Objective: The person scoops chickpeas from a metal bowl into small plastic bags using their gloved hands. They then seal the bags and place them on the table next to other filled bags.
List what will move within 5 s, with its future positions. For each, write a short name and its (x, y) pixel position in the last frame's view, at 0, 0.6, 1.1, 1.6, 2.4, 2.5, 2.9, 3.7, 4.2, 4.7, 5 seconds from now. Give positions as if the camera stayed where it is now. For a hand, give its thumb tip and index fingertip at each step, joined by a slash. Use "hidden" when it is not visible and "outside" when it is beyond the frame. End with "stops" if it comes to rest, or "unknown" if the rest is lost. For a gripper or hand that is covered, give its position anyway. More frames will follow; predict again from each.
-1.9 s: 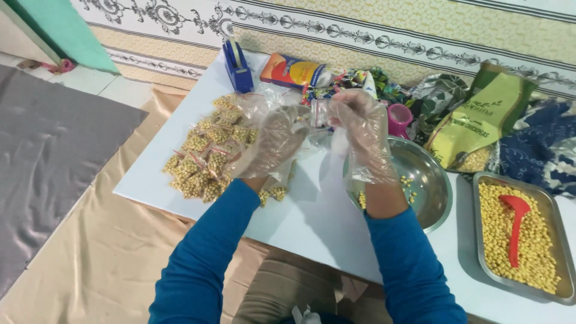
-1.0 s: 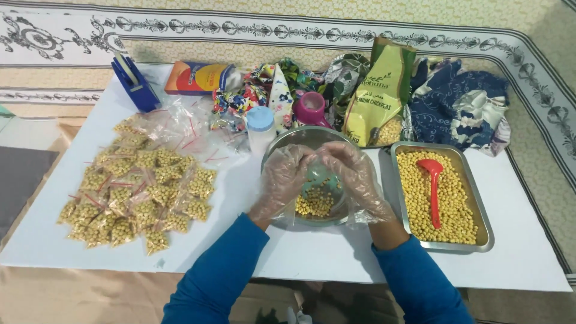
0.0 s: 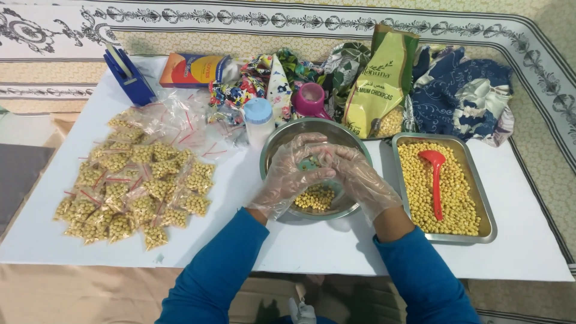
small clear zip bag: (317, 162) (320, 161) (316, 157) (316, 158) (318, 157) (316, 157) (316, 156) (282, 138) (293, 145) (295, 147) (301, 151)
left hand: (332, 175)/(327, 142) (326, 166)/(322, 145) (306, 154)/(307, 151) (318, 171)/(317, 148) (318, 172)/(314, 161) (321, 166)/(317, 155) (320, 167)/(323, 149) (304, 136)/(287, 120) (311, 149)/(302, 128) (310, 152)/(305, 136) (314, 158)/(307, 143)
right hand: (327, 158)/(324, 153) (317, 160)/(320, 154) (326, 155)/(326, 152) (319, 158)/(320, 150) (318, 163)/(321, 147) (321, 160)/(323, 144) (313, 160)/(317, 144) (286, 177)/(289, 167) (314, 193)/(323, 172) (317, 191)/(315, 186) (326, 163)/(319, 162)

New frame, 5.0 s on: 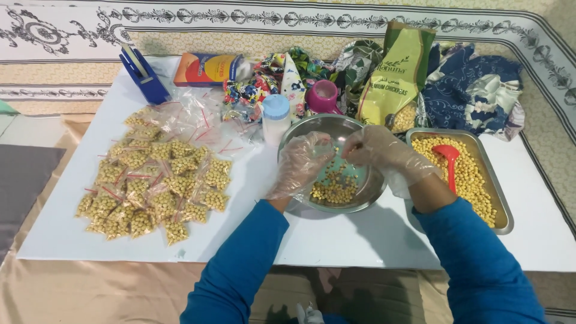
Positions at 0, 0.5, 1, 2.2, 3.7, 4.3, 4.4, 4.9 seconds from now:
small clear zip bag: (322, 148) (324, 151) (324, 151) (308, 138) (321, 150) (323, 150) (323, 149) (313, 144)
left hand: (337, 154)/(328, 140) (335, 152)/(330, 141) (336, 155)/(328, 140) (323, 134)/(309, 119) (331, 151)/(323, 134) (329, 154)/(325, 136) (329, 155)/(324, 138) (326, 140)/(318, 126)
right hand: (347, 160)/(340, 158) (338, 147)/(328, 142) (337, 139)/(324, 135) (319, 191)/(313, 163) (330, 143)/(320, 139) (333, 137)/(318, 131) (337, 138)/(318, 130) (343, 161)/(340, 150)

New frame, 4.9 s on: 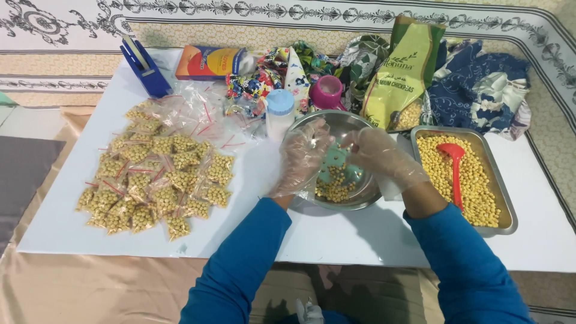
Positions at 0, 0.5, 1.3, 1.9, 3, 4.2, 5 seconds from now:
small clear zip bag: (317, 141) (311, 135) (320, 141) (330, 148) (331, 146) (326, 142) (333, 148)
left hand: (331, 137)/(322, 122) (327, 131)/(315, 115) (333, 146)/(328, 126) (338, 151)/(335, 139) (338, 144)/(332, 123) (334, 152)/(330, 121) (346, 144)/(340, 135)
right hand: (347, 159)/(344, 148) (324, 183)/(320, 170) (336, 184)/(329, 182) (335, 145)/(330, 138) (345, 135)/(337, 126) (348, 169)/(341, 169) (343, 141)/(335, 134)

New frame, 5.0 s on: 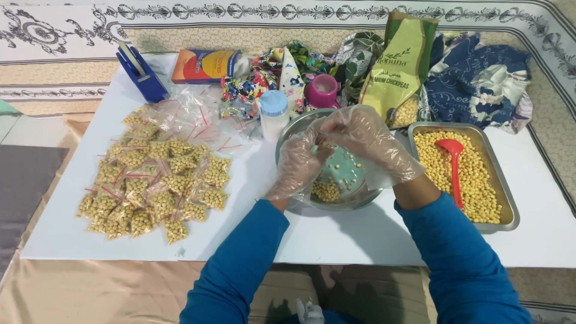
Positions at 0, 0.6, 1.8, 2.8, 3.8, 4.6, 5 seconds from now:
small clear zip bag: (324, 146) (323, 145) (330, 153) (327, 157) stops
left hand: (336, 142)/(330, 133) (327, 150)/(326, 119) (333, 149)/(332, 142) (330, 149)/(325, 144) (327, 150)/(325, 153) stops
right hand: (333, 139)/(326, 132) (335, 148)/(326, 146) (340, 145)/(336, 137) (335, 152)/(333, 144) (335, 150)/(333, 149) stops

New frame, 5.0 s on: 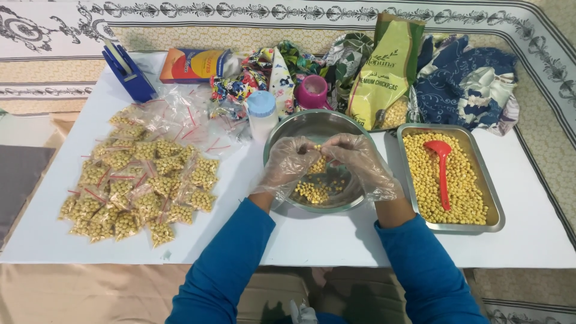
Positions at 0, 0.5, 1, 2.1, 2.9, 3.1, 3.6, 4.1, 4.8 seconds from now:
small clear zip bag: (318, 160) (319, 160) (321, 155) (214, 200) (154, 192) (152, 187) hidden hidden hidden
left hand: (316, 153)/(316, 151) (313, 149)/(318, 152) (318, 148)/(317, 146) (210, 192)/(207, 194) (158, 196)/(145, 188) (162, 194)/(147, 185) (142, 168)/(135, 156) (184, 128)/(181, 127) (160, 116)/(160, 110)
right hand: (326, 152)/(326, 152) (327, 148)/(326, 152) (331, 147)/(329, 148) (214, 190)/(214, 186) (151, 176)/(138, 175) (147, 176)/(137, 170) (163, 155)/(163, 145) (190, 140)/(190, 118) (199, 132)/(194, 118)

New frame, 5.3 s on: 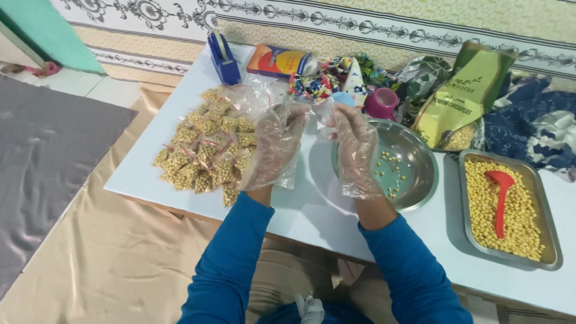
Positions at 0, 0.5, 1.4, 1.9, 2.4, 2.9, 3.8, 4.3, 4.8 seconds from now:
small clear zip bag: (319, 117) (405, 146) (405, 152) (404, 154) (407, 153) (386, 140) (387, 137) (388, 147) (390, 154)
left hand: (304, 117)/(307, 109) (409, 162)/(402, 122) (407, 167)/(403, 134) (407, 172)/(412, 145) (411, 171)/(400, 156) (407, 136)/(390, 123) (404, 140)/(390, 124) (406, 153)/(396, 137) (406, 160)/(397, 145)
right hand: (338, 115)/(337, 108) (411, 147)/(417, 140) (416, 148)/(417, 140) (409, 157)/(414, 135) (408, 160)/(414, 135) (396, 164)/(397, 155) (381, 204)/(398, 181) (392, 196)/(385, 189) (420, 163)/(411, 158)

